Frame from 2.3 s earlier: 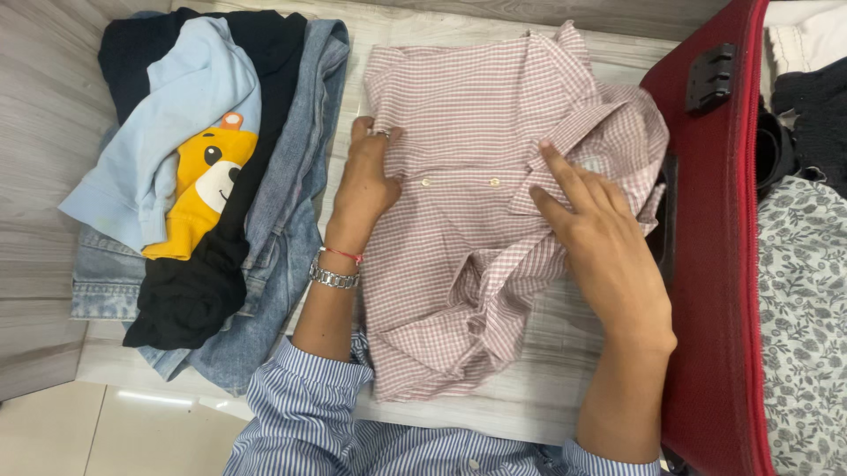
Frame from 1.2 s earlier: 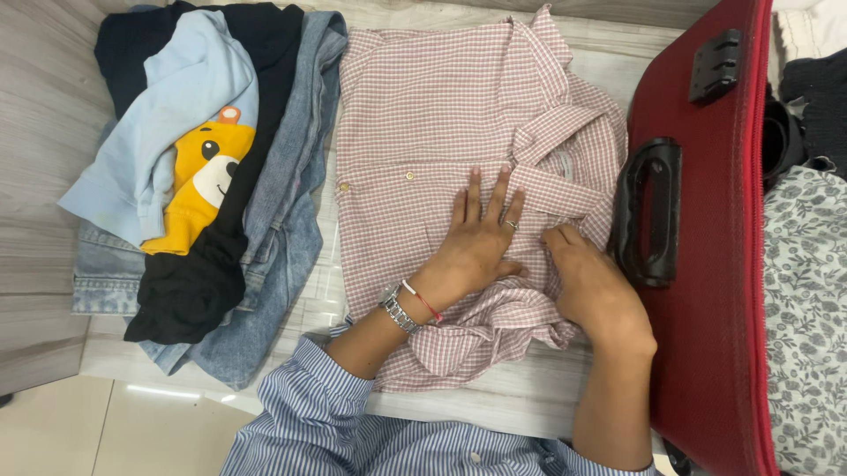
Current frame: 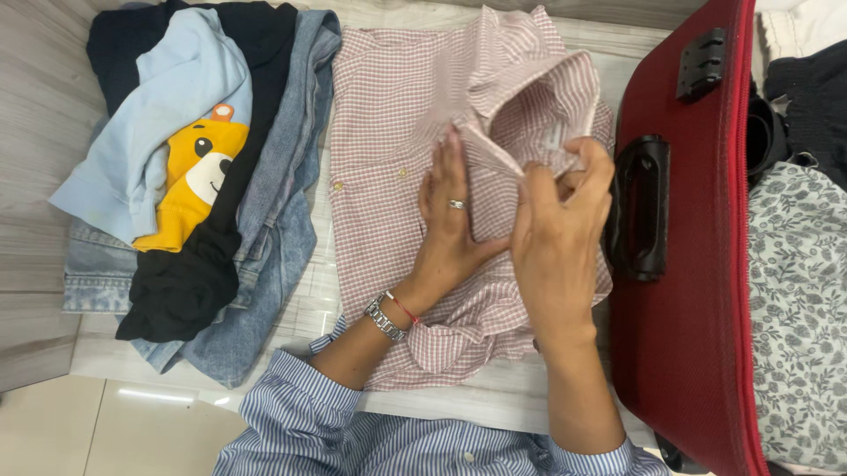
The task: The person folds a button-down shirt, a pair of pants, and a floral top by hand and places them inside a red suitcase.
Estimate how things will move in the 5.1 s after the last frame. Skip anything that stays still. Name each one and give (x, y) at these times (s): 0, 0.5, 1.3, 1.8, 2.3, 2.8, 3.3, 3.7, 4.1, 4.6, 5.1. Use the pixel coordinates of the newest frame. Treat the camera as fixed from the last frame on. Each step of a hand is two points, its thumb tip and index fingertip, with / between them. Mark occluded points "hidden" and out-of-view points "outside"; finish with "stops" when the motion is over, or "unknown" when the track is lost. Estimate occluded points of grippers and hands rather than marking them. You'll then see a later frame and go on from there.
pink checked button-down shirt: (470, 192) (461, 181) (370, 186) (420, 226) (467, 232) (458, 224) (491, 187) (495, 183) (493, 206) (456, 234) (455, 224)
left hand: (522, 243)/(450, 145) (417, 183)/(373, 149) (210, 133)/(205, 116) (311, 66)/(307, 61) (444, 23)/(427, 29) (383, 25)/(359, 35) (447, 24)/(420, 45) (443, 42)/(417, 90) (470, 86)/(413, 39) (477, 136)/(466, 79) (530, 328)/(523, 277)
right hand: (523, 182)/(529, 180) (393, 276)/(380, 234) (531, 206)/(545, 190) (500, 284)/(508, 252) (380, 344)/(408, 271) (429, 356)/(403, 325) (513, 312)/(505, 275) (473, 273)/(516, 223) (483, 310)/(481, 257) (447, 309)/(441, 279) (498, 126)/(520, 100)

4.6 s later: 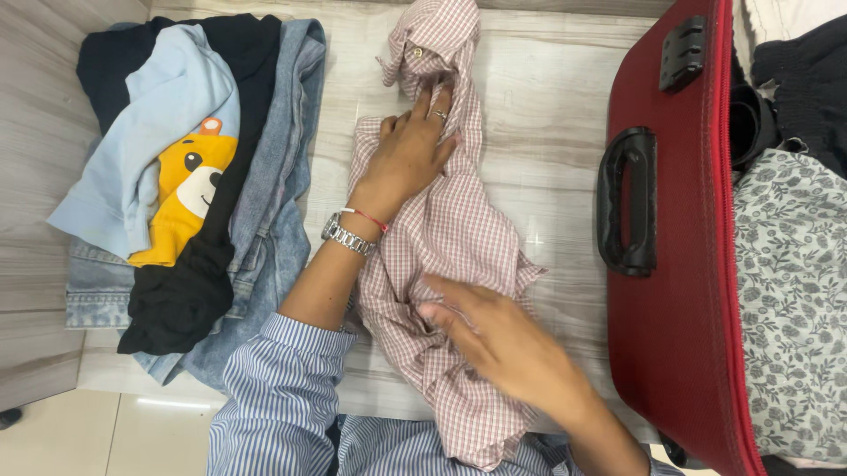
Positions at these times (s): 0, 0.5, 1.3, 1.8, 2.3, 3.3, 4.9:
pink checked button-down shirt: (443, 238) (439, 228) (436, 238) (475, 235) (475, 238) (468, 234) (130, 272)
left hand: (457, 140)/(443, 85) (517, 327)/(508, 277) (495, 421)/(510, 411) (446, 296)/(393, 221) (464, 294)/(402, 210) (441, 285)/(386, 237) (26, 306)/(16, 279)
right hand: (431, 313)/(426, 284) (475, 129)/(496, 102) (426, 146)/(465, 103) (534, 131)/(528, 108) (526, 121)/(514, 116) (513, 109)/(521, 91) (124, 18)/(133, 37)

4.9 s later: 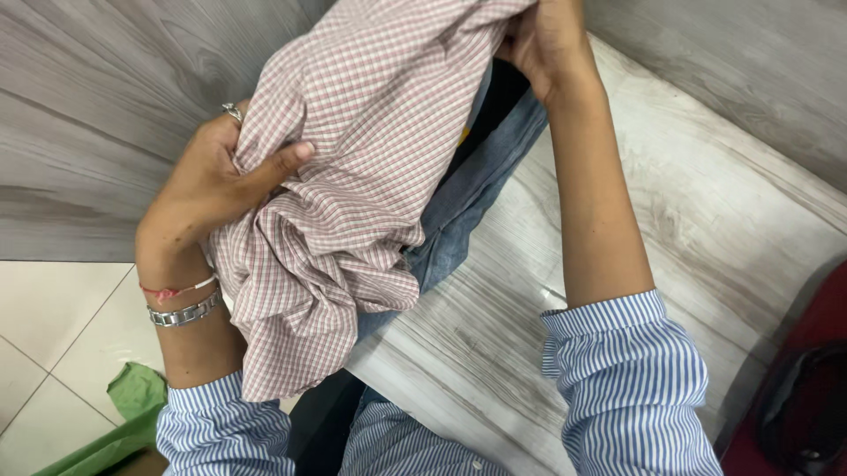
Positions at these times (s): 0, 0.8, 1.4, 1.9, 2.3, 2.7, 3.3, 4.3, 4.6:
pink checked button-down shirt: (357, 165) (353, 148) (368, 145) (369, 151) (550, 163) stops
left hand: (308, 156)/(297, 120) (389, 185)/(354, 105) (388, 184)/(357, 108) (348, 140)/(343, 113) (535, 263)/(577, 228) (600, 267)/(609, 227) (598, 277)/(624, 258) outside outside
right hand: outside outside (443, 63)/(474, 8) (531, 174)/(549, 128) (606, 234)/(625, 204) (642, 277)/(666, 244) (789, 415)/outside outside outside

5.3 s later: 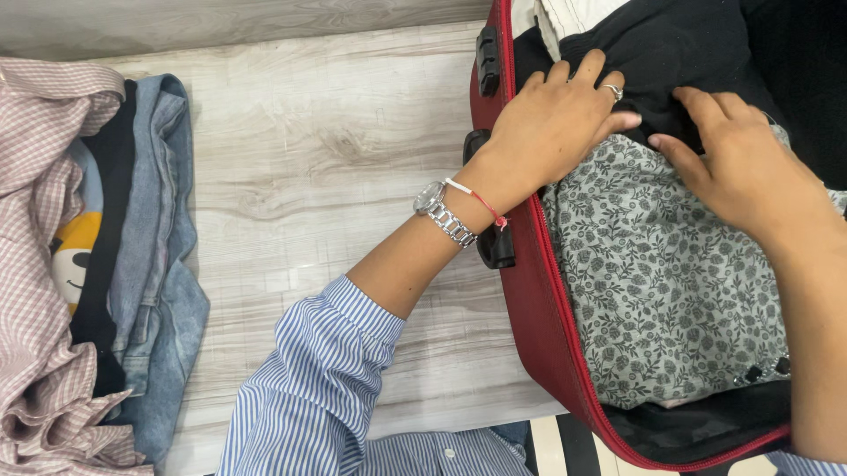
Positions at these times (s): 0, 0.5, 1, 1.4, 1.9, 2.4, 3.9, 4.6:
black pants with white stripe: (675, 59) (675, 54) (727, 61) (719, 56) (682, 48) (640, 42) (455, 125) (342, 165)
left hand: (626, 126)/(608, 79) (628, 135)/(605, 65) (616, 131)/(649, 2) (655, 130)/(644, 17) (580, 68)/(565, 31) (515, 41)/(507, 35) (273, 163)/(302, 149) (221, 186)/(95, 146)
right hand: (660, 145)/(689, 92) (691, 115)/(697, 120) (806, 81)/(790, 73) (777, 85)/(762, 62) (713, 90)/(771, 31) (674, 118)/(768, 32) (341, 227)/(325, 189) (315, 291)/(311, 271)

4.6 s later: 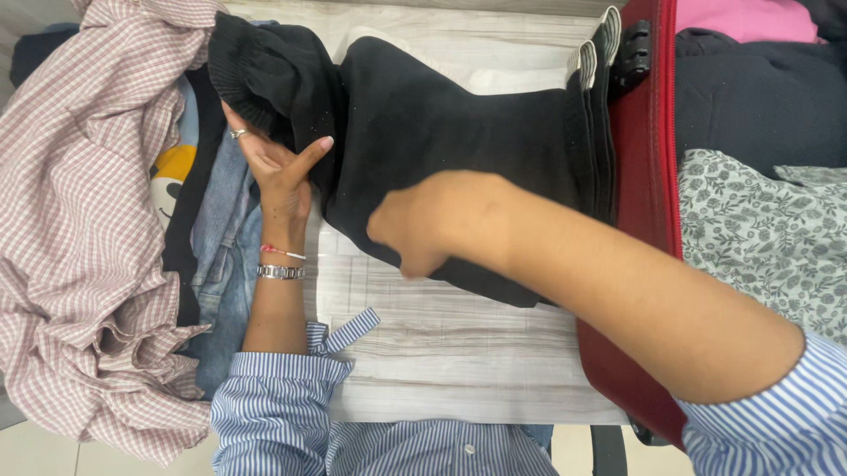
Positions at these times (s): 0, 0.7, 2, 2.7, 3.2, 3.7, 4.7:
black pants with white stripe: (437, 152) (429, 169) (411, 242) (418, 249) (418, 232) (411, 232) (442, 245)
left hand: (331, 150)/(226, 90) (320, 120)/(267, 95) (326, 124)/(319, 129) (307, 123)/(318, 123) (275, 137)/(307, 97) (273, 126)/(325, 104) (391, 185)/(440, 206)
right hand: (419, 269)/(412, 249) (494, 171)/(514, 88) (460, 261)/(468, 231) (499, 267)/(547, 202) (350, 447)/(367, 302) (406, 336)/(393, 287) (511, 111)/(527, 86)

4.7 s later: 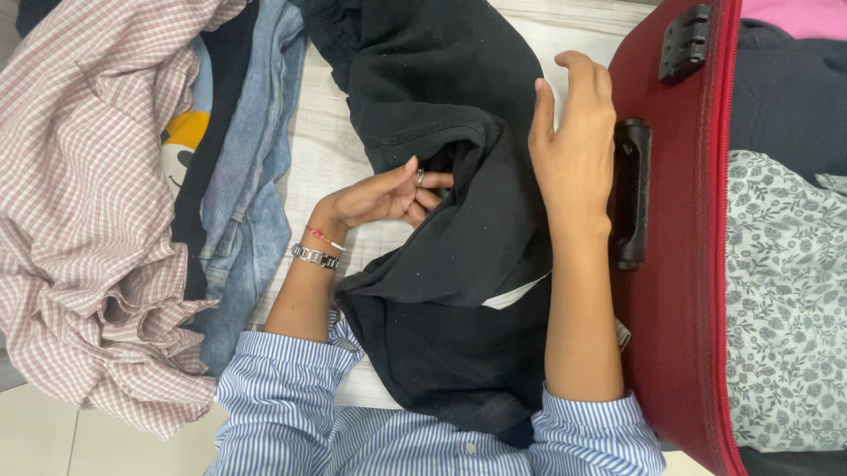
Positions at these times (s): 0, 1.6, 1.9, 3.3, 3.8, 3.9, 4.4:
black pants with white stripe: (457, 225) (409, 199) (408, 202) (466, 138) (450, 195) (444, 209) (442, 208)
left hand: (409, 159)/(456, 185) (361, 140)/(379, 121) (372, 159)/(395, 139) (441, 172)/(421, 127) (397, 175)/(393, 143) (398, 177)/(397, 144) (385, 208)/(387, 180)
right hand: (545, 85)/(564, 59) (525, 271)/(532, 248) (516, 130)/(474, 125) outside (534, 238)/(530, 191) (539, 270)/(535, 220) (480, 337)/(521, 235)

